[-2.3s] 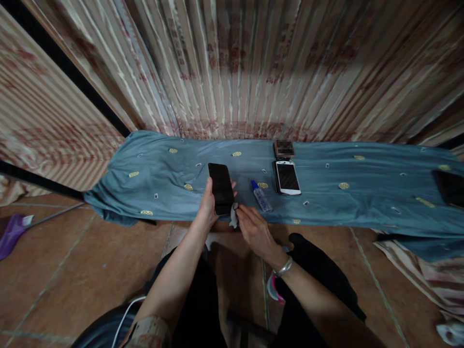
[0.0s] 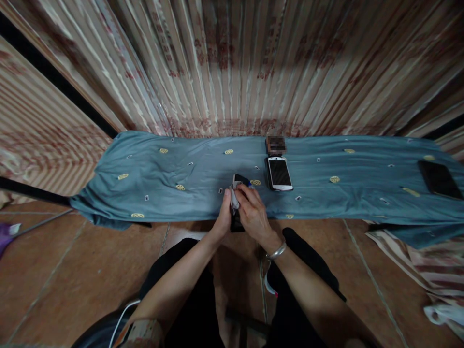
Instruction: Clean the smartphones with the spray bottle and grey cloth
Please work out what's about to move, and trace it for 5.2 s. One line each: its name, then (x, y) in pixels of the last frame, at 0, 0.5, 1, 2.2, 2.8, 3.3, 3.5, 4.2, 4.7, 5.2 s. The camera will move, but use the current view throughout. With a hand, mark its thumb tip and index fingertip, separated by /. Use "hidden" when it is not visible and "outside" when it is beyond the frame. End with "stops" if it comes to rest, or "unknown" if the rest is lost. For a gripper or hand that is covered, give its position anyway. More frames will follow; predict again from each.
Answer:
black smartphone with silver back: (239, 200) (233, 196) hidden (235, 198) (226, 189) (212, 187) (210, 187) (218, 190) (221, 191) (230, 192)
small grey cloth: (235, 197) (227, 204) (240, 185) (250, 187) (240, 196) (228, 209) (225, 209) (222, 214) (219, 216) (228, 209)
right hand: (239, 201)/(229, 190) (232, 209)/(218, 199) (246, 190)/(236, 178) (248, 185)/(244, 187) (237, 197)/(233, 198) (231, 209)/(225, 209) (232, 211)/(225, 205) (230, 216)/(218, 207) (225, 217)/(217, 209) (231, 207)/(227, 200)

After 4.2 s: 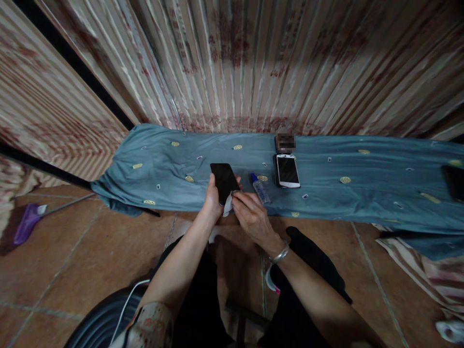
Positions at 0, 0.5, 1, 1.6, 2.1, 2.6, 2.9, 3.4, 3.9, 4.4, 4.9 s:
black smartphone with silver back: (225, 183) (228, 183) (237, 184) (248, 197) (246, 195) (243, 193) (242, 192) (234, 186) (227, 181) (221, 179) (221, 179)
small grey cloth: (228, 204) (225, 206) (235, 200) (246, 187) (251, 183) (252, 182) (248, 186) (240, 195) (236, 203) (232, 207) (226, 209)
left hand: (213, 173)/(236, 173) (209, 172)/(233, 172) (224, 175)/(240, 171) (240, 183)/(254, 179) unknown
right hand: (235, 207)/(225, 198) (231, 207)/(224, 199) (237, 198)/(234, 192) (252, 189)/(246, 174) (256, 187)/(250, 169) (258, 186)/(252, 170) (254, 190)/(246, 174) (248, 200)/(239, 183) (245, 209)/(233, 193) (243, 212)/(230, 198) (237, 215)/(225, 200)

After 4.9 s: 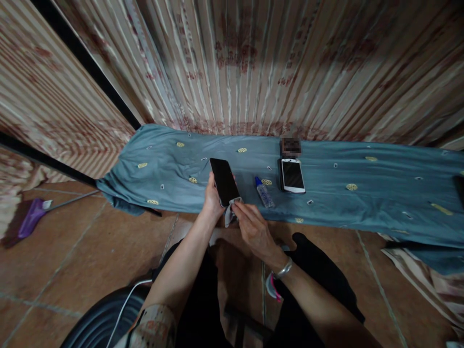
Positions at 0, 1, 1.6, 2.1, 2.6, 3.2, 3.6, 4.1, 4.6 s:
black smartphone with silver back: (225, 182) (237, 185) (245, 192) (250, 206) (249, 206) (248, 205) (248, 202) (242, 196) hidden
small grey cloth: (230, 212) (235, 209) (243, 198) (248, 190) (243, 198) (248, 188) (253, 186) (245, 190) (234, 203)
left hand: (211, 172)/(232, 170) (226, 176)/(242, 189) (238, 186)/(248, 186) (245, 189)/(253, 186) unknown
right hand: (241, 218)/(229, 203) (242, 212)/(230, 194) (248, 203)/(239, 185) (252, 196)/(244, 180) (249, 204)/(238, 187) (258, 191)/(251, 172) (261, 188)/(255, 173) (254, 192)/(249, 177) (243, 203)/(235, 188)

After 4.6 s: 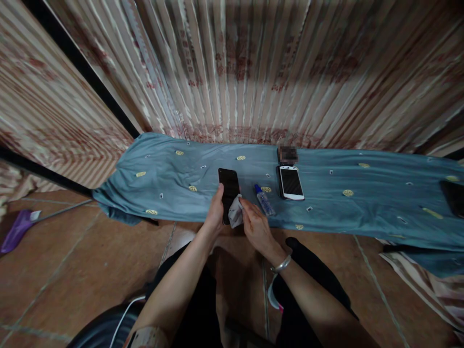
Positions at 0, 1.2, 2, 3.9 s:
black smartphone with silver back: hidden (222, 192) (224, 193) (239, 204)
small grey cloth: (236, 212) (225, 216) (225, 219) (244, 194)
right hand: (244, 211)/(236, 196) (231, 220)/(223, 210) (232, 218)/(224, 206) (249, 198)/(241, 181)

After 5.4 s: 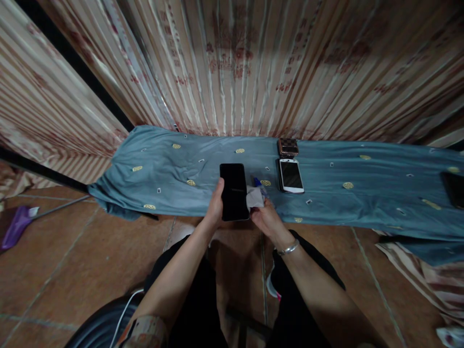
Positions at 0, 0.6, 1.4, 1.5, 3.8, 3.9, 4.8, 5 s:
black smartphone with silver back: (234, 191) (237, 193) (245, 199) (244, 199) (248, 204) (249, 205) (240, 193) (237, 192)
small grey cloth: (254, 198) (251, 202) (254, 199) (254, 200) (254, 194) (254, 195) (247, 203) (245, 204)
left hand: (223, 177)/(237, 183) (245, 191)/(235, 179) (248, 192)/(246, 185) (248, 191)/(245, 185) (251, 195)/(256, 197) (253, 197)/(258, 196) (242, 188)/(241, 189) (238, 186)/(241, 186)
right hand: (247, 196)/(243, 195) (245, 201)/(240, 194) (250, 201)/(245, 180) (249, 202)/(245, 181) (258, 194)/(252, 177) (259, 193)/(251, 177) (252, 201)/(237, 187) (251, 202)/(236, 191)

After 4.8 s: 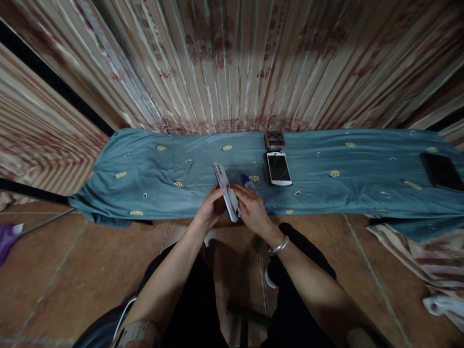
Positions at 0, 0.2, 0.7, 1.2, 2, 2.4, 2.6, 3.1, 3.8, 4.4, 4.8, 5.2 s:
black smartphone with silver back: (226, 192) (223, 191) (215, 184) (215, 182) (226, 183) (235, 184) (237, 183) (246, 177) (279, 177) (277, 173) (279, 169) (279, 167)
small grey cloth: (235, 201) (233, 202) (234, 211) (228, 208) (235, 204) (243, 200) (247, 201) (253, 198) (292, 197) (291, 183) (296, 184) (296, 184)
left hand: (228, 187)/(228, 188) (224, 185)/(228, 185) (214, 177)/(218, 179) (217, 176)/(218, 180) (236, 183)/(226, 176) (245, 182)/(235, 174) (248, 178)/(236, 172) (259, 181)/(246, 172) (271, 182)/(264, 174) (280, 197)/(269, 171) (278, 190)/(273, 167) (279, 188)/(275, 166)
right hand: (239, 198)/(224, 186) (239, 200)/(223, 190) (239, 207)/(225, 203) (237, 207)/(226, 205) (242, 201)/(237, 208) (248, 201)/(247, 208) (252, 205)/(251, 210) (256, 201)/(256, 204) (294, 193)/(292, 200) (293, 179)/(290, 192) (302, 181)/(298, 188) (303, 181)/(300, 191)

